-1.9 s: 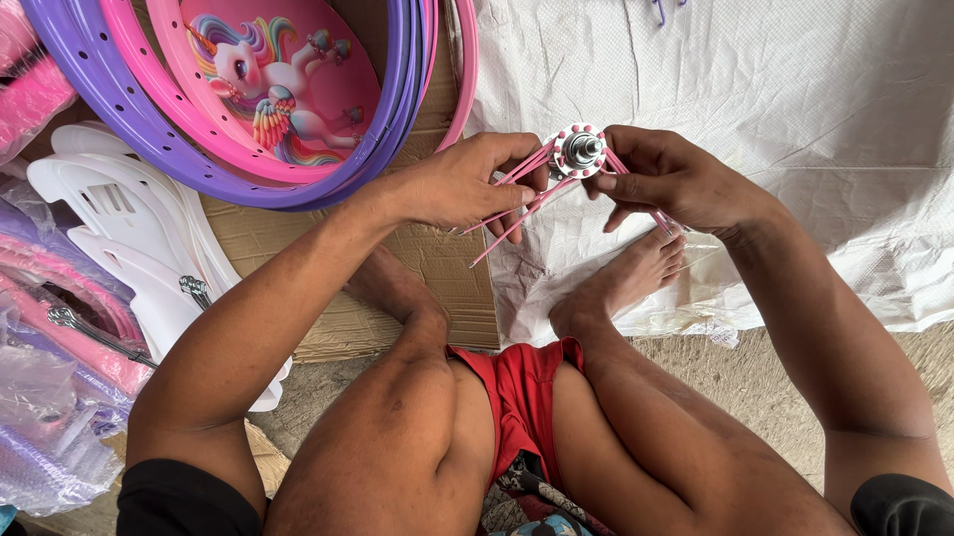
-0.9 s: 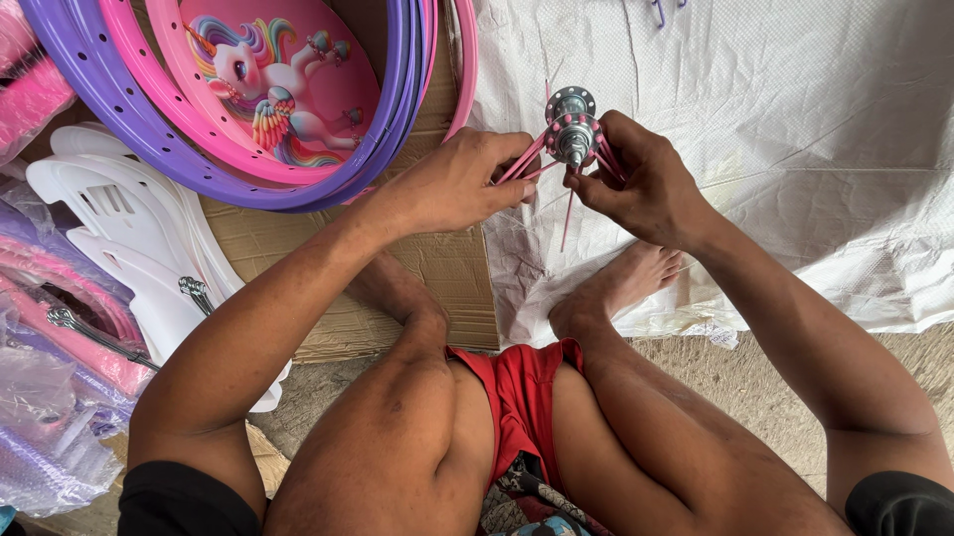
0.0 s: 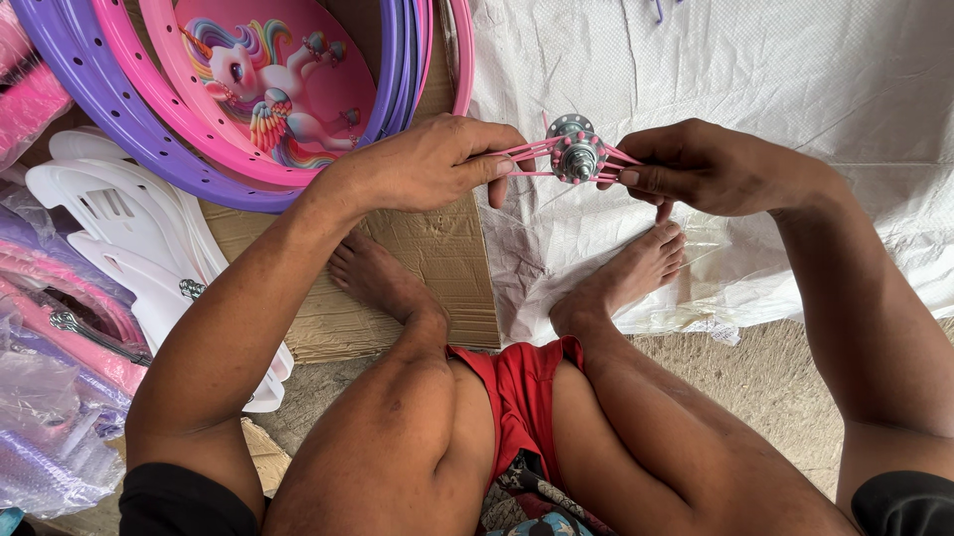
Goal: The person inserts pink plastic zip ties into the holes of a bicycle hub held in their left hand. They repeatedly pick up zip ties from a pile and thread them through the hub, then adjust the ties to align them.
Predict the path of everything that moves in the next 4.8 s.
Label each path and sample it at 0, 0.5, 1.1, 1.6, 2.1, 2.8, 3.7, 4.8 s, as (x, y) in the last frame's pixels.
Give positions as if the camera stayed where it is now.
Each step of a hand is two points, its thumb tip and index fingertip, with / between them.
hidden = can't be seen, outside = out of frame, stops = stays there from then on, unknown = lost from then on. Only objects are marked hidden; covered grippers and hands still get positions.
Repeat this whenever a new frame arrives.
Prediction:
silver bicycle hub with pink spokes: (575, 150) (577, 123) (567, 129) (573, 164) (586, 172) (606, 194) (636, 172) (657, 133)
left hand: (508, 165)/(529, 161) (545, 192)/(535, 126) (538, 131)/(530, 158) (524, 188)/(544, 149) (550, 188)/(561, 153) (579, 201)/(585, 171) (598, 189)/(606, 148) (619, 159)/(630, 103)
right hand: (622, 179)/(606, 179) (643, 140)/(603, 124) (619, 172)/(606, 161) (619, 190)/(610, 197) (631, 196)/(620, 204) (665, 232)/(636, 216) (698, 207)/(662, 212) (724, 162)/(684, 185)

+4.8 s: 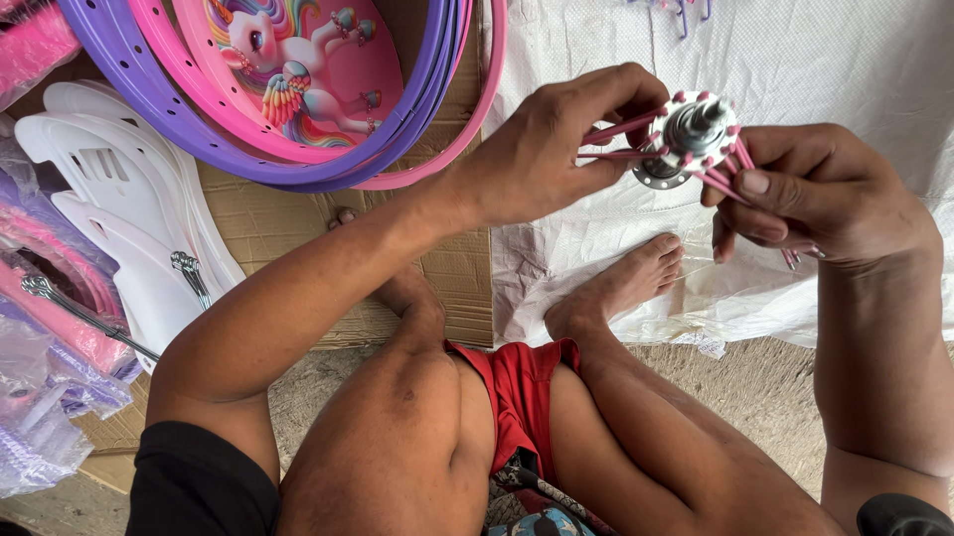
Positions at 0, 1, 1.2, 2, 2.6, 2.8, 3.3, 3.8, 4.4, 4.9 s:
silver bicycle hub with pink spokes: (684, 140) (671, 137) (667, 138) (655, 142) (630, 130) (623, 125) (617, 133) (613, 136) (609, 168) (615, 238)
left hand: (645, 163)/(664, 107) (631, 146)/(658, 83) (631, 152)/(671, 63) (625, 157)/(669, 79) (598, 146)/(641, 65) (590, 143)/(627, 72) (580, 151)/(621, 60) (584, 155)/(608, 17) (583, 185)/(612, 99) (574, 241)/(640, 212)
right hand: (746, 174)/(702, 194) (726, 168)/(691, 195) (719, 163)/(684, 186) (701, 171)/(670, 193) (672, 164)/(639, 186) (662, 161)/(631, 184) (656, 168)/(622, 187) (654, 169)/(623, 188) (650, 207)/(619, 224) (644, 269)/(611, 275)

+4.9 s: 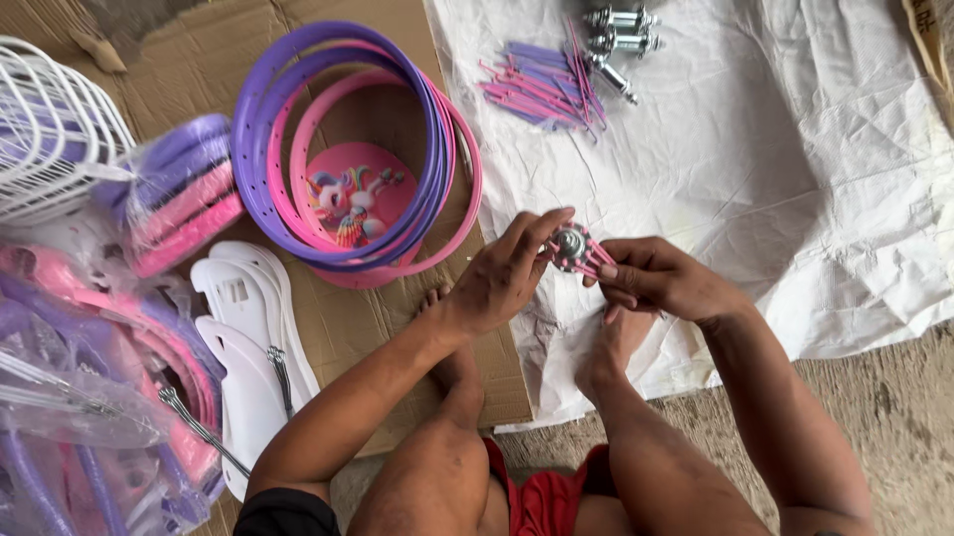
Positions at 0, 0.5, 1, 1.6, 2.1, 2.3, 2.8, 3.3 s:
silver bicycle hub with pink spokes: (569, 246) (566, 261) (580, 256) (601, 249) (587, 281) (582, 279) (573, 300) (584, 298)
left hand: (544, 257)/(563, 206) (552, 274)/(558, 231) (563, 265)/(563, 234) (562, 293)/(550, 279) (564, 294)/(558, 273) (569, 301)/(564, 285) (551, 307)/(566, 314) (569, 329)/(566, 314)
right hand: (602, 267)/(586, 285) (597, 281)/(582, 296) (614, 283)/(596, 295) (629, 274)/(608, 288) (620, 297)/(609, 309) (614, 290)/(597, 301) (612, 312)/(595, 317) (615, 339)/(596, 323)

